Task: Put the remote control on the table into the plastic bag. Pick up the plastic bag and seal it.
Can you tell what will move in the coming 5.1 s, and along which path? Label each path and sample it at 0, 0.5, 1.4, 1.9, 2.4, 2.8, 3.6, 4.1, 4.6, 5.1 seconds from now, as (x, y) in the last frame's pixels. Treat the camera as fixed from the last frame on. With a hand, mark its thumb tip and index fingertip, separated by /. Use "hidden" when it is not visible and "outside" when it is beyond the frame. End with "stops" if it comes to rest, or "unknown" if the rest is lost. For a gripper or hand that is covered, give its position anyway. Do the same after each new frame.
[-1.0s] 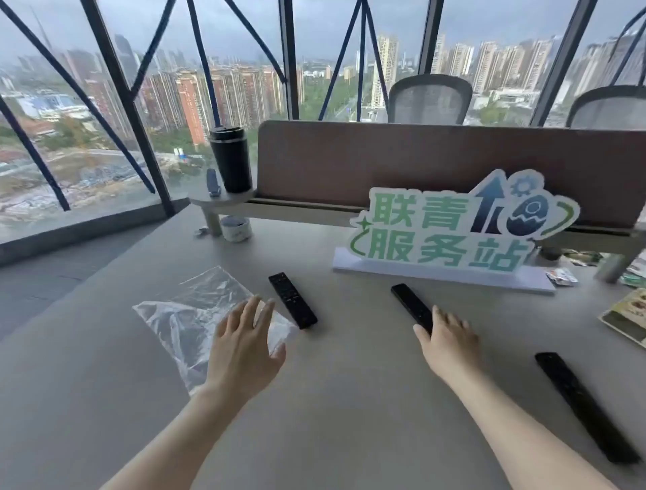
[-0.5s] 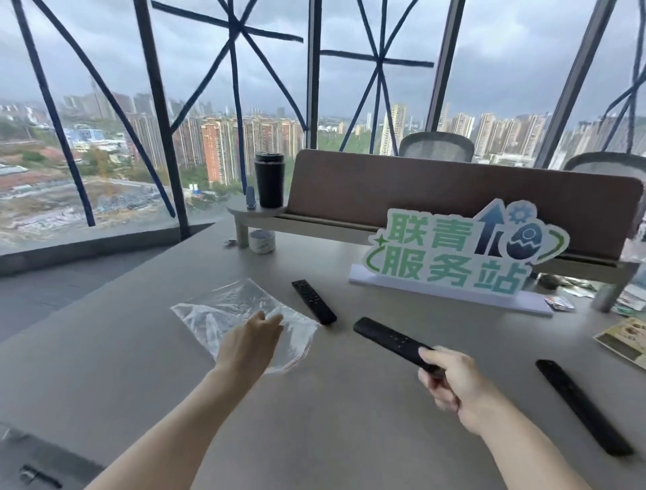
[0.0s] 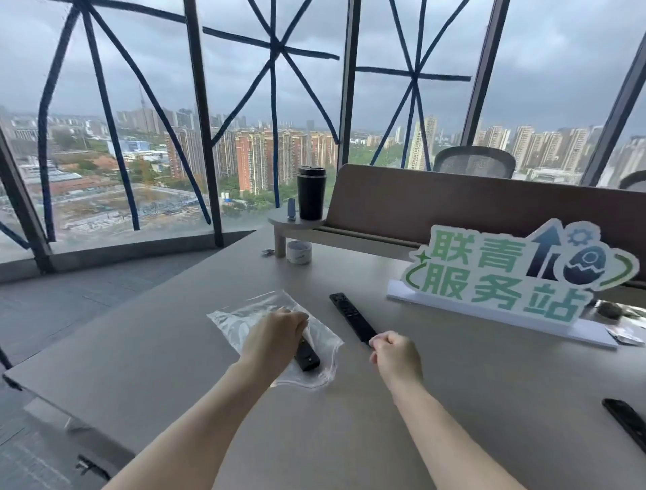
clear plastic zip bag: (275, 338) (276, 339) (441, 391) (444, 391) (430, 394) (422, 400) (527, 422) (600, 447) outside (629, 442)
black remote control: (304, 353) (304, 353) (304, 353) (304, 353) (304, 353) (304, 353) (467, 468) (537, 489) (539, 477) (527, 479)
black remote control: (354, 319) (353, 329) (460, 412) (460, 412) (460, 412) (460, 412) outside outside outside outside
black remote control: (630, 422) (630, 422) (630, 422) outside (479, 421) (479, 421) outside outside outside outside
left hand: (299, 317)/(299, 327) (305, 323)/(303, 335) (494, 346)/(482, 361) (492, 349)/(487, 364) (471, 361)/(460, 376) (466, 419)/(471, 401) (461, 300)/(466, 282) (486, 300)/(483, 300) (584, 301)/(578, 300) (576, 287)/(578, 297)
right hand: (380, 342)/(368, 348) (369, 336)/(373, 350) (617, 431)/(601, 438) outside (511, 410)/(508, 431) (514, 401)/(499, 405) (634, 289)/(614, 289) outside (594, 304)/(597, 310) (605, 294)/(609, 304)

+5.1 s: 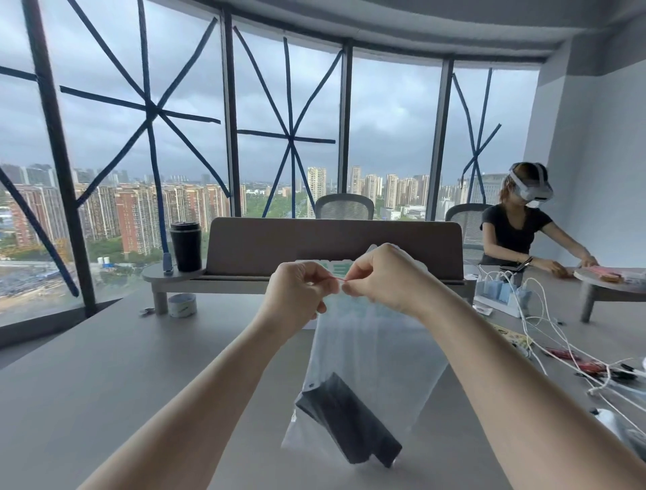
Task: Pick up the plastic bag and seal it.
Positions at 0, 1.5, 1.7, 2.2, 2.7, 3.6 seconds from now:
clear plastic zip bag: (361, 369) (357, 370) (355, 371) (329, 365) (306, 364) (199, 290)
black remote control: (335, 424) (328, 427) (328, 427) (301, 415) (276, 411) hidden
black remote control: (345, 423) (339, 427) (339, 427) (313, 419) (289, 418) hidden
black remote control: (363, 418) (355, 419) (355, 420) (331, 413) (306, 412) hidden
left hand: (334, 285)/(335, 290) (319, 287)/(322, 291) (317, 286)/(322, 291) (278, 284)/(287, 287) (251, 279)/(257, 281) (146, 271)/(149, 265)
right hand: (340, 285)/(346, 291) (339, 285)/(345, 296) (340, 286)/(345, 297) (367, 295)/(374, 308) (358, 294)/(378, 310) (225, 273)/(229, 281)

